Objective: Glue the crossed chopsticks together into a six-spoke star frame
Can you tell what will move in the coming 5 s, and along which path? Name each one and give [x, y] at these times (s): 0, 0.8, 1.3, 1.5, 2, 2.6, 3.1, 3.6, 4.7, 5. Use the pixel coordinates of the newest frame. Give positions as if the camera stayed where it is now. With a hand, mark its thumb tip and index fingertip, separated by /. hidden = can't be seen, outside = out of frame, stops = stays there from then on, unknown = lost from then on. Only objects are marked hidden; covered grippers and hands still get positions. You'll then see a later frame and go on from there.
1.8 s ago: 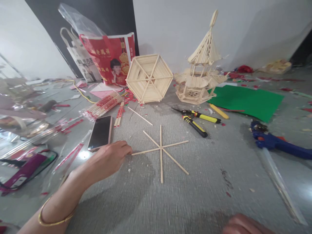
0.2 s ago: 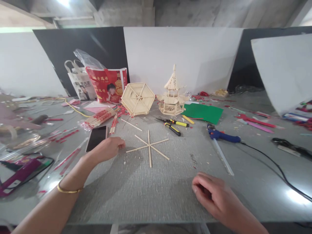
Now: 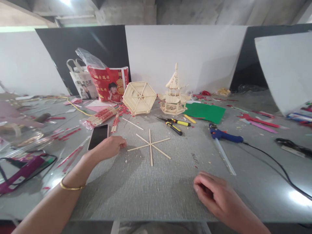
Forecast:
right hand: [198, 185]/[199, 194] [198, 188]/[200, 197] [228, 137]/[224, 133] [226, 137]/[221, 131] [204, 136]/[199, 133] [183, 136]/[182, 139] [175, 140]/[176, 142] stops

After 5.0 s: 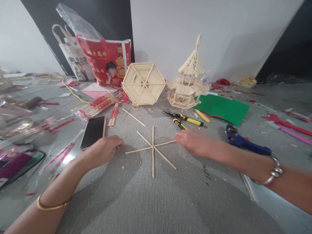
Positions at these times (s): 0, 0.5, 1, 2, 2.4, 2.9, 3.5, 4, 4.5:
left hand: [112, 148]/[122, 150] [112, 148]/[122, 150] [122, 135]/[132, 131] [127, 134]/[137, 132] stops

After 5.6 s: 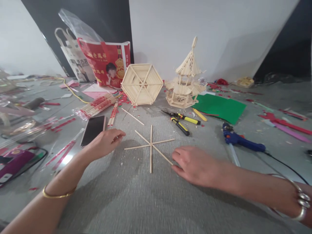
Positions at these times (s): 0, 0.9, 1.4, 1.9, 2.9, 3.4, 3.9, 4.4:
left hand: [121, 138]/[125, 137] [115, 145]/[121, 147] [117, 148]/[123, 151] stops
right hand: [174, 166]/[177, 165] [179, 154]/[182, 156] [179, 149]/[181, 152] stops

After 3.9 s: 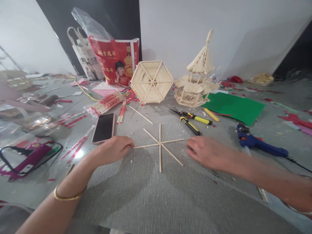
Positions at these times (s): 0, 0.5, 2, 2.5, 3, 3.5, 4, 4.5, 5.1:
left hand: [128, 146]/[133, 150] [128, 146]/[133, 149] [127, 147]/[133, 150] [128, 147]/[133, 150] [130, 137]/[136, 139] [136, 128]/[142, 126] [136, 129]/[144, 128] [137, 129]/[143, 129] [133, 129]/[140, 126]
right hand: [187, 148]/[190, 151] [188, 149]/[191, 152] [188, 148]/[191, 151] [187, 148]/[191, 151] [188, 149]/[191, 152] [188, 149]/[190, 151] [187, 149]/[190, 151] [188, 149]/[190, 151] [188, 142]/[188, 144]

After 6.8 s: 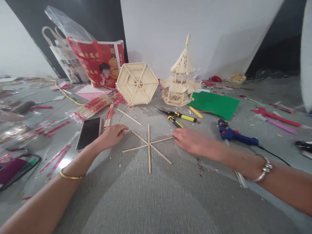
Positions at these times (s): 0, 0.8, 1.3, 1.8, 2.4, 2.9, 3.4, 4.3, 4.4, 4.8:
left hand: [121, 134]/[128, 131] [121, 134]/[128, 130] [116, 132]/[122, 129] [114, 146]/[119, 145] [114, 148]/[117, 147] [112, 146]/[115, 143] [115, 147]/[118, 146] stops
right hand: [176, 139]/[176, 141] [200, 147]/[198, 146] [236, 139]/[232, 130] unknown

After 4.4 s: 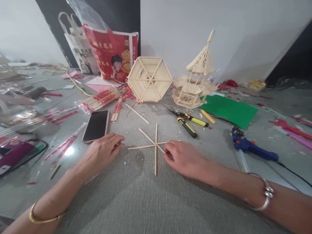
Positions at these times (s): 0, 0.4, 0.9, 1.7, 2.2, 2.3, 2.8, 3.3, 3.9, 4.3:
left hand: [122, 143]/[125, 142] [122, 143]/[125, 141] [121, 143]/[124, 141] [121, 143]/[124, 141] [122, 143]/[125, 142] [122, 143]/[125, 142] [122, 144]/[125, 143] [123, 144]/[126, 143] [126, 147]/[126, 147] [126, 147]/[126, 149]
right hand: [167, 154]/[167, 155] [166, 153]/[167, 154] [166, 152]/[166, 154] [166, 151]/[167, 152] [167, 141]/[167, 144] [167, 141]/[168, 144] [168, 142]/[167, 144] [193, 137]/[189, 139] [195, 162]/[193, 164] [197, 163]/[194, 164]

